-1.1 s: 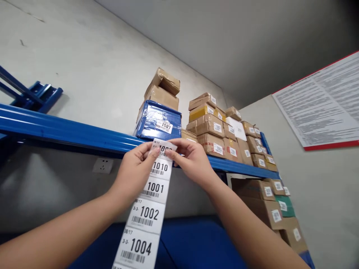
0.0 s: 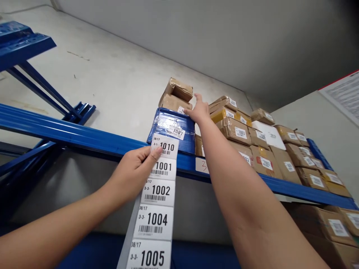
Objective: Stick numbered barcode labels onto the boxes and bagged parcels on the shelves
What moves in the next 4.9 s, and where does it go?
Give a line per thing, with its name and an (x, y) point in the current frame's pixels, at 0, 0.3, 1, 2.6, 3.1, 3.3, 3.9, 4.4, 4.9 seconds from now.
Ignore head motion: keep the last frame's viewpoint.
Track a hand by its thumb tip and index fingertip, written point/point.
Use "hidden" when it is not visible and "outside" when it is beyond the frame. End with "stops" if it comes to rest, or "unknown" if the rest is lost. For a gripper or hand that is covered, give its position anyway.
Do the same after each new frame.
strip of barcode labels: (155, 209) (151, 205) (152, 194) hidden hidden hidden hidden hidden hidden
barcode label 1010: (165, 147) (162, 137) (194, 102) hidden hidden hidden hidden hidden hidden
barcode label 1001: (162, 168) (160, 157) (170, 134) hidden hidden hidden hidden hidden hidden
barcode label 1002: (159, 192) (157, 179) (167, 145) hidden hidden hidden hidden hidden hidden
barcode label 1004: (154, 222) (153, 208) (163, 158) hidden hidden hidden hidden hidden hidden
barcode label 1005: (150, 256) (146, 248) (159, 175) hidden hidden hidden hidden hidden hidden
left hand: (165, 149)/(162, 166) (162, 137)/(164, 153) (176, 132)/(158, 135) unknown
right hand: (186, 111)/(192, 98) (172, 119)/(172, 121) (199, 100)/(199, 101) unknown

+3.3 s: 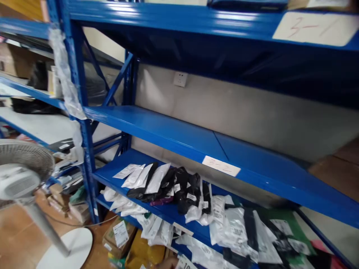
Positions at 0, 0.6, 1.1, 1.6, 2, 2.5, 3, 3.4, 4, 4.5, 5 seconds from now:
strip of barcode labels: (156, 222) (130, 221) (128, 217) (148, 211) (148, 213) (143, 202) (144, 202) (157, 204) (152, 222) (151, 209) (154, 211)
barcode label 1001: (165, 206) (140, 202) (148, 203) (157, 204) (158, 205) (151, 196) (151, 195) (163, 193) hidden hidden hidden
barcode label 1002: (158, 215) (134, 210) (141, 210) (147, 209) (152, 208) (146, 198) (147, 197) (150, 194) (153, 191) (156, 188) hidden
barcode label 1004: hidden (130, 222) hidden hidden hidden hidden hidden hidden hidden (157, 198) (159, 197)
white plastic mailer bag: (158, 179) (160, 181) (153, 173) (160, 181) (157, 175) (153, 169) (152, 168) (157, 175) stops

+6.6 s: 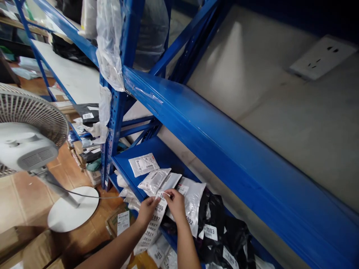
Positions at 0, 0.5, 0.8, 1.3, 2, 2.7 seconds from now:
strip of barcode labels: (151, 228) (152, 228) (140, 216) (145, 209) (126, 191) (112, 180)
barcode label 1005: (163, 197) (167, 198) (168, 197) (168, 195) (169, 192) (169, 192)
barcode label 1006: (159, 208) (157, 210) (153, 196) (153, 187) (154, 190) (155, 192)
barcode label 1007: (155, 219) (155, 221) (148, 206) (150, 195) (137, 172) (135, 174)
left hand: (161, 196)/(160, 203) (161, 203)/(153, 212) (150, 191)/(150, 195) (152, 182)/(147, 191) (136, 168)/(136, 175) (128, 168)/(124, 173)
right hand: (165, 192)/(164, 193) (166, 197)/(164, 195) (163, 188)/(162, 181) (156, 183)/(155, 184) (140, 169)/(139, 170) (138, 173)/(134, 174)

